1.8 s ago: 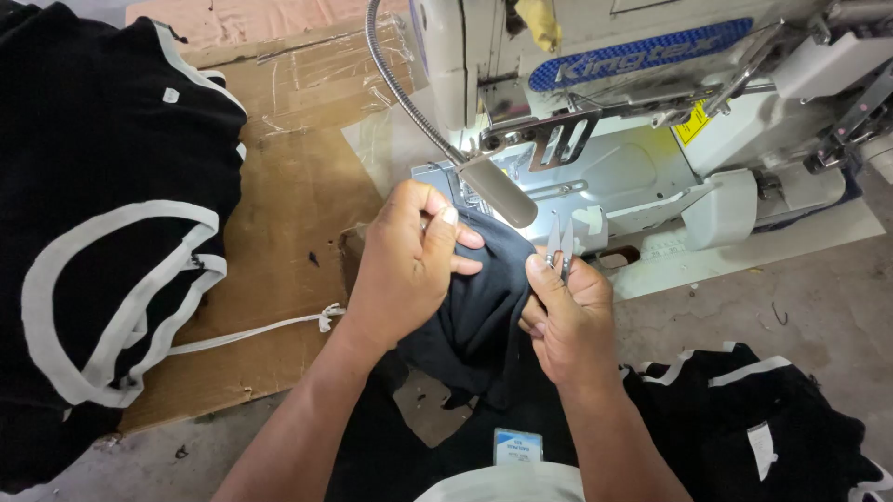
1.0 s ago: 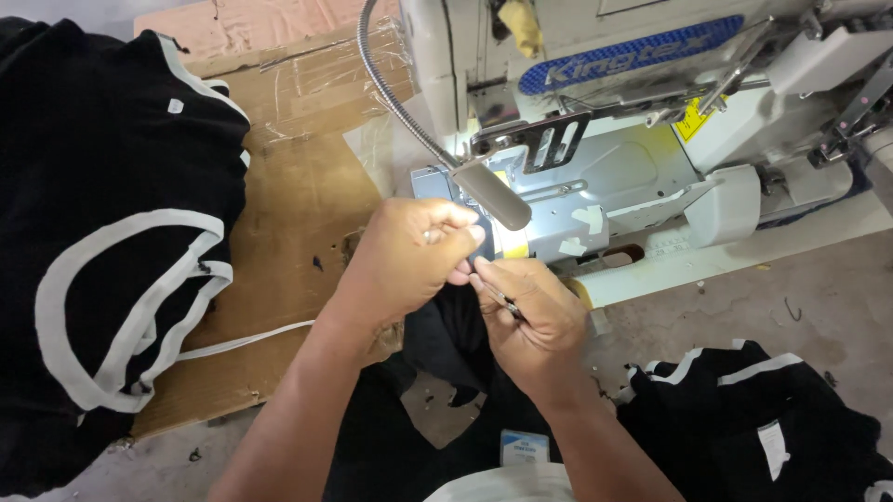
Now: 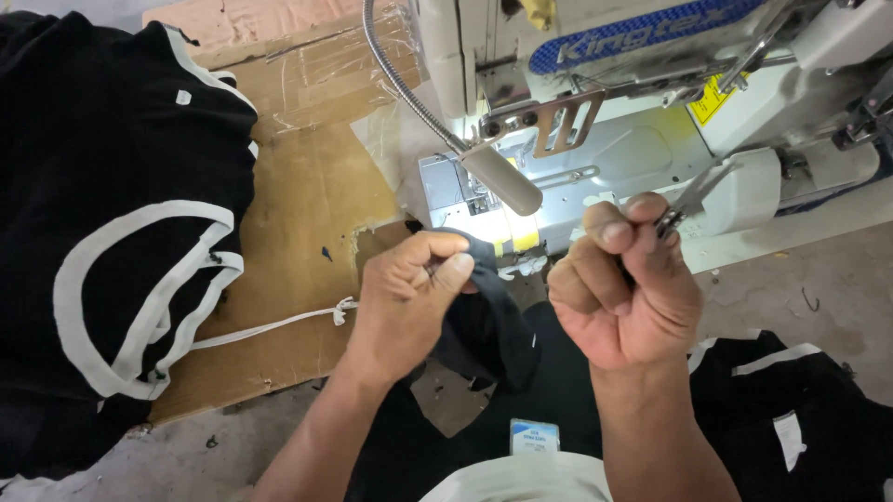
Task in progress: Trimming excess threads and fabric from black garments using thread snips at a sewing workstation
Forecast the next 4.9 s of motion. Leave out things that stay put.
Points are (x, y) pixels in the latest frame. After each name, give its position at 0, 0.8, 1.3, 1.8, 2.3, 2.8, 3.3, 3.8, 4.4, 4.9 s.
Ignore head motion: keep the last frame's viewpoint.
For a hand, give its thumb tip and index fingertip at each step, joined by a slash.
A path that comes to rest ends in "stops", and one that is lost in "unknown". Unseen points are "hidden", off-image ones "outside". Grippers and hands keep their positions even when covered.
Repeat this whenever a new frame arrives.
black garment: (488, 321) (467, 347) (491, 332) (502, 345) (498, 332) (512, 328) (501, 327) (485, 346) (455, 317) (470, 310)
metal thread snips: (675, 216) (571, 315) (563, 281) (561, 272) (592, 251) (576, 244) (578, 250) (565, 274) (498, 348) (548, 306)
left hand: (468, 261)/(474, 259) (447, 293)/(444, 285) (466, 289)/(454, 263) (492, 299)/(502, 281) (413, 325)/(409, 342) (468, 291)/(475, 279) (439, 278)/(439, 288) (455, 307)/(475, 255) (464, 243)/(446, 181) (460, 253)/(452, 189)
right hand: (638, 236)/(636, 216) (519, 298)/(507, 299) (531, 283)/(526, 287) (532, 273)/(526, 279) (570, 251)/(572, 274) (555, 241)/(542, 268) (560, 249)/(559, 279) (534, 283)/(522, 291) (502, 302)/(474, 295) (494, 290)/(505, 282)

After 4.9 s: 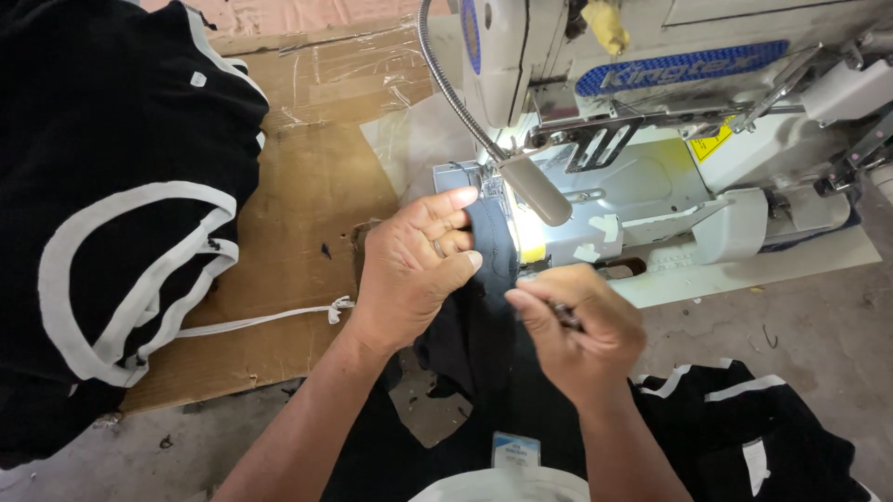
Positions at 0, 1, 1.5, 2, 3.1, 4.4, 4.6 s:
black garment: (481, 314) (499, 325) (498, 329) (499, 338) (501, 329) (518, 330) (515, 322)
metal thread snips: (562, 314) (553, 306) (556, 302) (530, 311) (572, 299) (574, 260) (589, 261)
left hand: (477, 258)/(472, 195) (487, 286)/(480, 224) (482, 290)/(464, 222) (489, 298)/(482, 235) (486, 308)/(464, 242) (519, 271)/(530, 263) (480, 264)/(478, 273)
right hand: (510, 295)/(522, 288) (513, 287)/(510, 298) (509, 296)/(515, 286) (506, 301)/(503, 297) (527, 293)/(526, 289) (535, 252)/(521, 262) (547, 248)/(540, 272)

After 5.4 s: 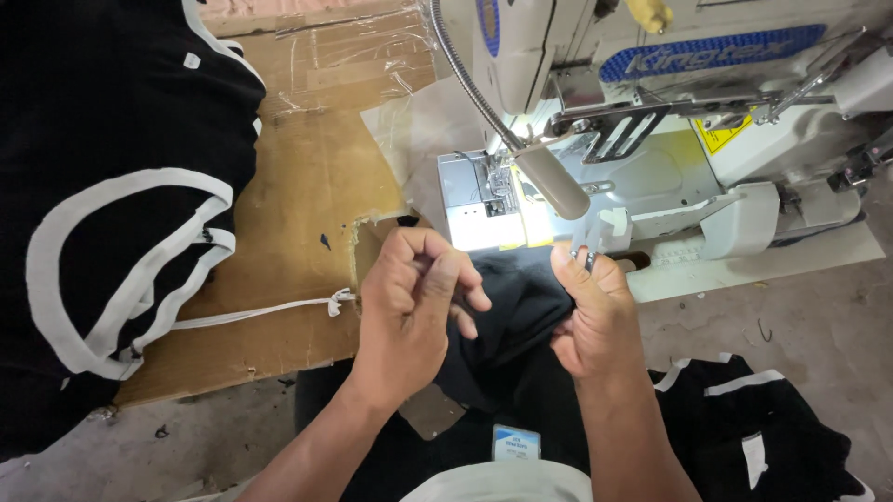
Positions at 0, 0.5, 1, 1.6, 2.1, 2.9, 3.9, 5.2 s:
black garment: (513, 318) (518, 322) (489, 316) (486, 295) (487, 304) (514, 302) (515, 305) (529, 313)
metal thread snips: (586, 255) (592, 267) (535, 372) (538, 305) (551, 284) (656, 219) (695, 217) (612, 229)
left hand: (448, 253)/(454, 270) (479, 319)/(508, 309) (491, 257)/(476, 302) (516, 235)/(516, 213) (518, 251)/(516, 238) (511, 244)/(486, 255) (511, 252)/(471, 260) (538, 241)/(529, 222)
right hand: (555, 248)/(547, 265) (558, 262)/(558, 283) (515, 340)/(501, 322) (516, 283)/(518, 256) (517, 256)/(537, 240) (612, 215)/(615, 262) (658, 220)/(637, 232) (580, 216)/(572, 252)

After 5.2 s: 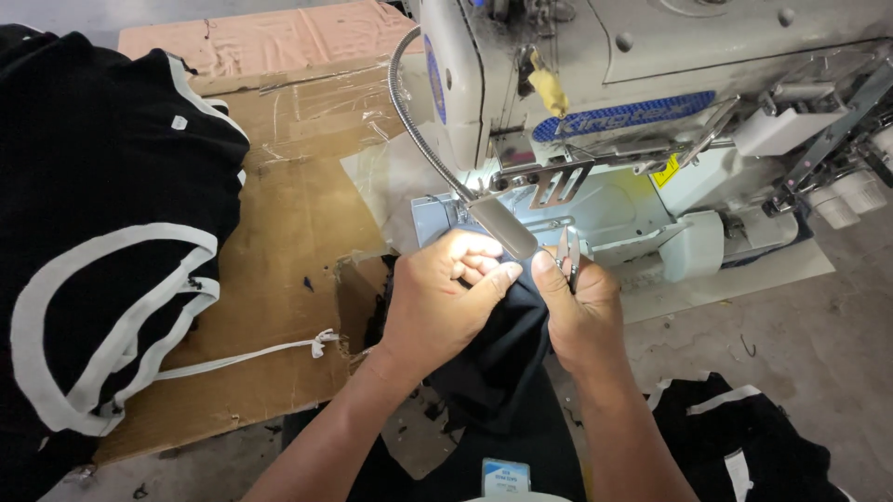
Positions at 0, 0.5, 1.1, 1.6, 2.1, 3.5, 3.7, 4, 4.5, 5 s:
black garment: (500, 342) (506, 329) (472, 358) (471, 329) (468, 338) (488, 340) (482, 344) (460, 343) (252, 395) (339, 299)
metal thread snips: (569, 259) (591, 257) (518, 315) (544, 321) (509, 292) hidden hidden (763, 292) (688, 237) (623, 190)
left hand: (504, 273)/(495, 256) (472, 259)/(477, 271) (490, 261)/(484, 283) (462, 275)/(463, 274) (466, 280)/(448, 274) (468, 348)/(471, 302) (460, 358)/(465, 310) (445, 370)/(433, 329) (107, 374)/(56, 354) (400, 281)/(332, 233)
right hand: (539, 249)/(535, 283) (562, 243)/(567, 280) (499, 295)/(502, 283) (493, 302)/(509, 278) (510, 266)/(503, 270) unknown

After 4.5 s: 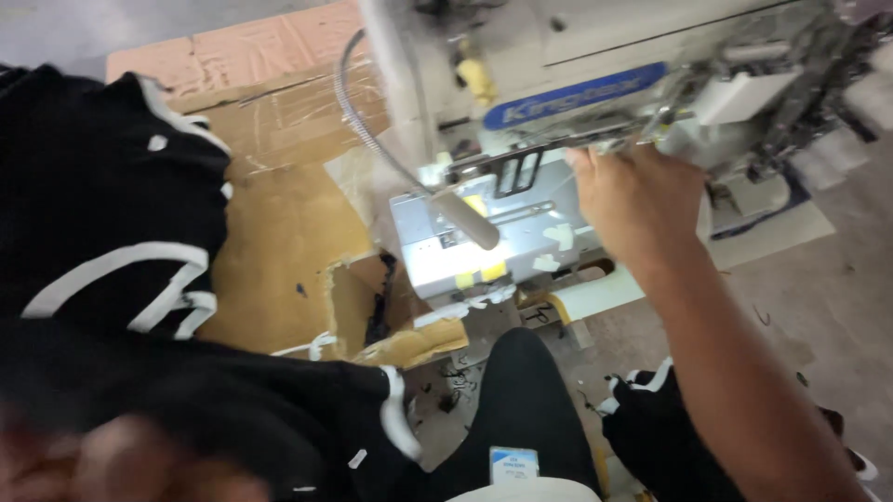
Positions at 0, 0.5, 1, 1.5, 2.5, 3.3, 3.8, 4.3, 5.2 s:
black garment: (237, 411) (314, 311) (430, 332) (468, 340) (489, 348) (447, 408) (356, 426) (409, 327) (403, 312)
metal thread snips: (666, 218) (596, 176) stops
left hand: (86, 404)/(38, 387) (371, 288)/(303, 245) (405, 261)/(398, 237) (425, 259)/(416, 251) (253, 374)/(261, 370) (354, 382)/(381, 353) (298, 263)/(298, 267) (416, 215)/(423, 207) (433, 169)/(418, 181)
right hand: (584, 151)/(600, 186) (458, 319)/(475, 290) (499, 263)/(495, 297) (501, 262)/(514, 299) (558, 279)/(562, 309) (516, 372)/(519, 366) (456, 406)/(467, 373) (499, 327)/(531, 359) (465, 308)/(492, 344)

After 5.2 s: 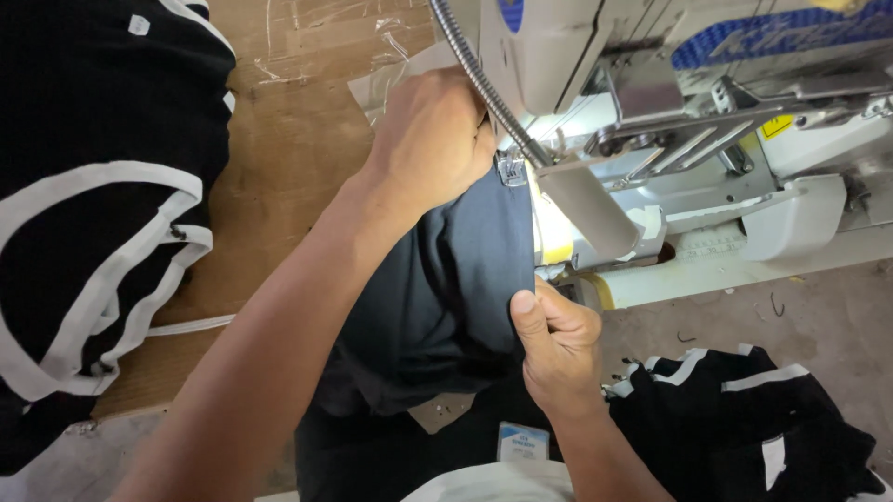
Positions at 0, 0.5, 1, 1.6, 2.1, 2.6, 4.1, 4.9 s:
black garment: (440, 286) (440, 298) (440, 299) (439, 270) (439, 279) (388, 305) (450, 288) (473, 304)
left hand: (497, 109)/(475, 122) (492, 110)/(480, 119) (484, 114)/(478, 108) (468, 395)/(448, 341) (403, 373)/(412, 339) (355, 202)/(300, 271) (522, 392)/(525, 369) (508, 258)/(511, 239)
right hand: (521, 296)/(543, 339) (512, 295)/(537, 341) (514, 290)/(545, 338) (499, 315)/(491, 321) (520, 285)/(521, 271) (512, 200)/(489, 179) (526, 300)/(540, 282) (529, 280)/(528, 289)

